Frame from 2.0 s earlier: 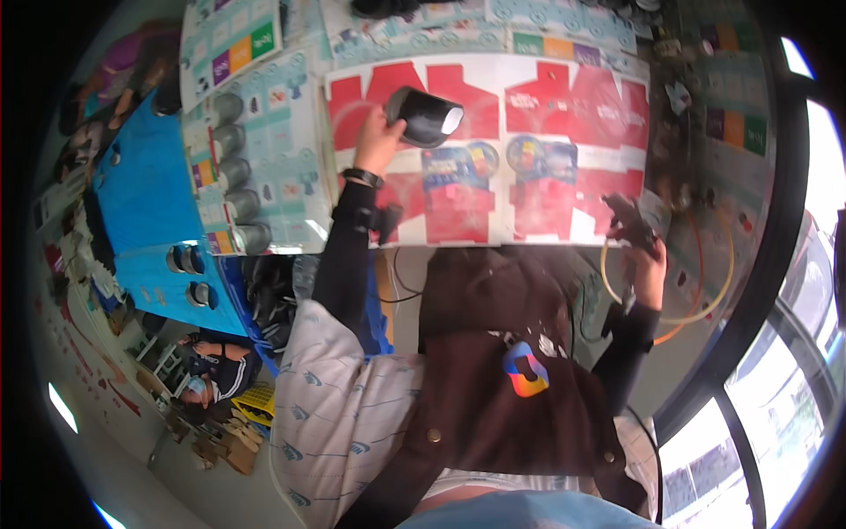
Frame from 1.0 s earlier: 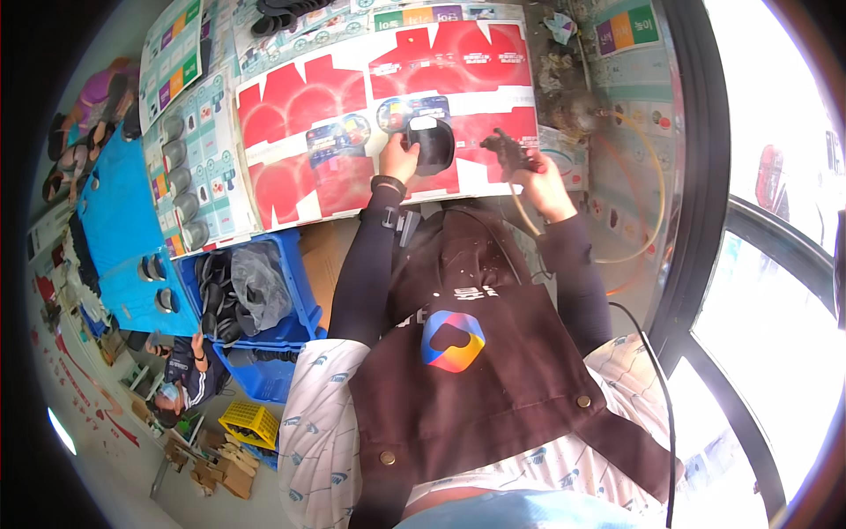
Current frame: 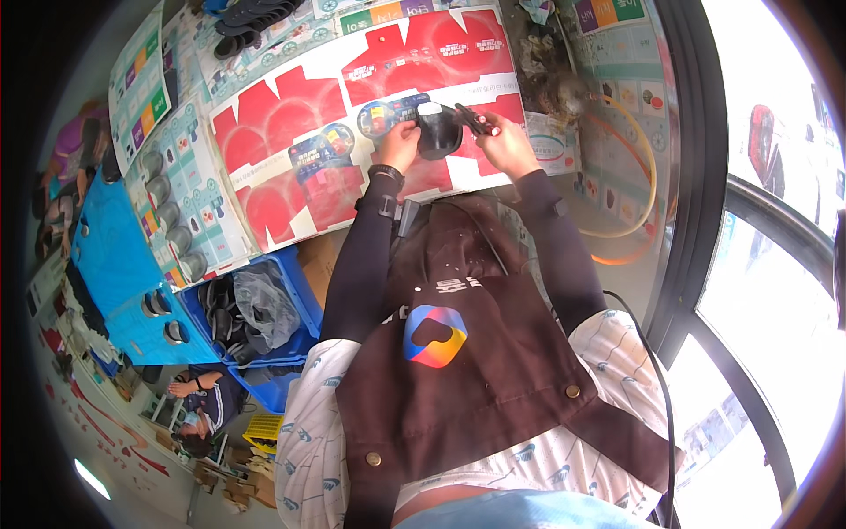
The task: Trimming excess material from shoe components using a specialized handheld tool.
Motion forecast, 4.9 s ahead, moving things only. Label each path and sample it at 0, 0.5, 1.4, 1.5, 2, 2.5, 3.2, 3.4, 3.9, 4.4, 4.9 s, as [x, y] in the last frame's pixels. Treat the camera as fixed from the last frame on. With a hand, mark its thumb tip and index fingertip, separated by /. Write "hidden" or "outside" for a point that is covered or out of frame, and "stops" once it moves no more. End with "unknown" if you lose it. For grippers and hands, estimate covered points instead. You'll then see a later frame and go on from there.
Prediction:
dark spray gun with hoses: [475, 122] [486, 140] [471, 154] [478, 151] [483, 148] [481, 147] [470, 123] [470, 121] [468, 117] [458, 137] [465, 145]
left hand: [418, 128]/[414, 123] [422, 126]/[419, 123] [416, 126]/[415, 123] [417, 127]/[416, 123] [424, 128]/[420, 125] [429, 125]/[416, 123] [413, 128]/[402, 121] [392, 130]/[386, 125] [364, 131]/[364, 130] [368, 135]/[369, 132] [376, 134]/[375, 130]
right hand: [478, 124]/[479, 129] [488, 144]/[489, 146] [477, 150]/[474, 154] [483, 150]/[478, 153] [492, 149]/[488, 152] [492, 148]/[487, 147] [476, 139]/[465, 132] [478, 136]/[468, 127] [477, 136]/[468, 126] [477, 147]/[470, 142] [477, 154]/[465, 143]

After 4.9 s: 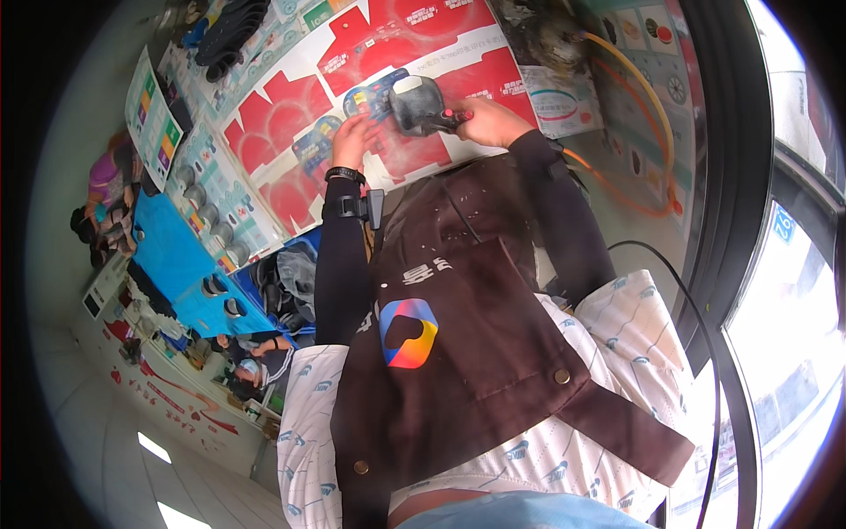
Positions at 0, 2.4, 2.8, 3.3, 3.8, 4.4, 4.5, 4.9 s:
black curved shoe piece with white label: [415, 103] [198, 150] stops
black curved shoe piece with white label: [217, 70] [217, 70] [199, 79] [302, 139] [361, 123] stops
dark spray gun with hoses: [443, 120] [399, 99] [413, 126] [393, 115] [365, 119] [368, 121] [368, 110] [367, 110]
left hand: [364, 120]/[366, 114] [207, 148]/[202, 147] [222, 68]/[220, 77] [312, 144]/[308, 134] [367, 128]/[357, 119] [362, 125]/[357, 116] stops
right hand: [455, 128]/[445, 116] [403, 123]/[395, 106] [422, 158]/[412, 135] [401, 144]/[392, 115] [371, 126]/[380, 122] [366, 116]/[379, 119] stops

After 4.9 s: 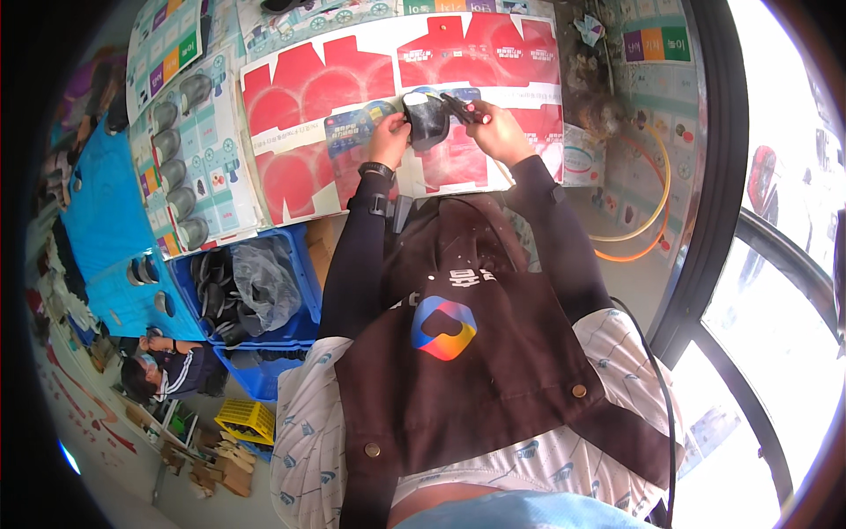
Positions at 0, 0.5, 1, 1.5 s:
dark spray gun with hoses: [464, 110] [458, 124] [468, 124] [458, 146]
right hand: [472, 113]/[470, 121] [461, 123]/[461, 127] [466, 125]/[467, 130] [461, 143]/[462, 146]

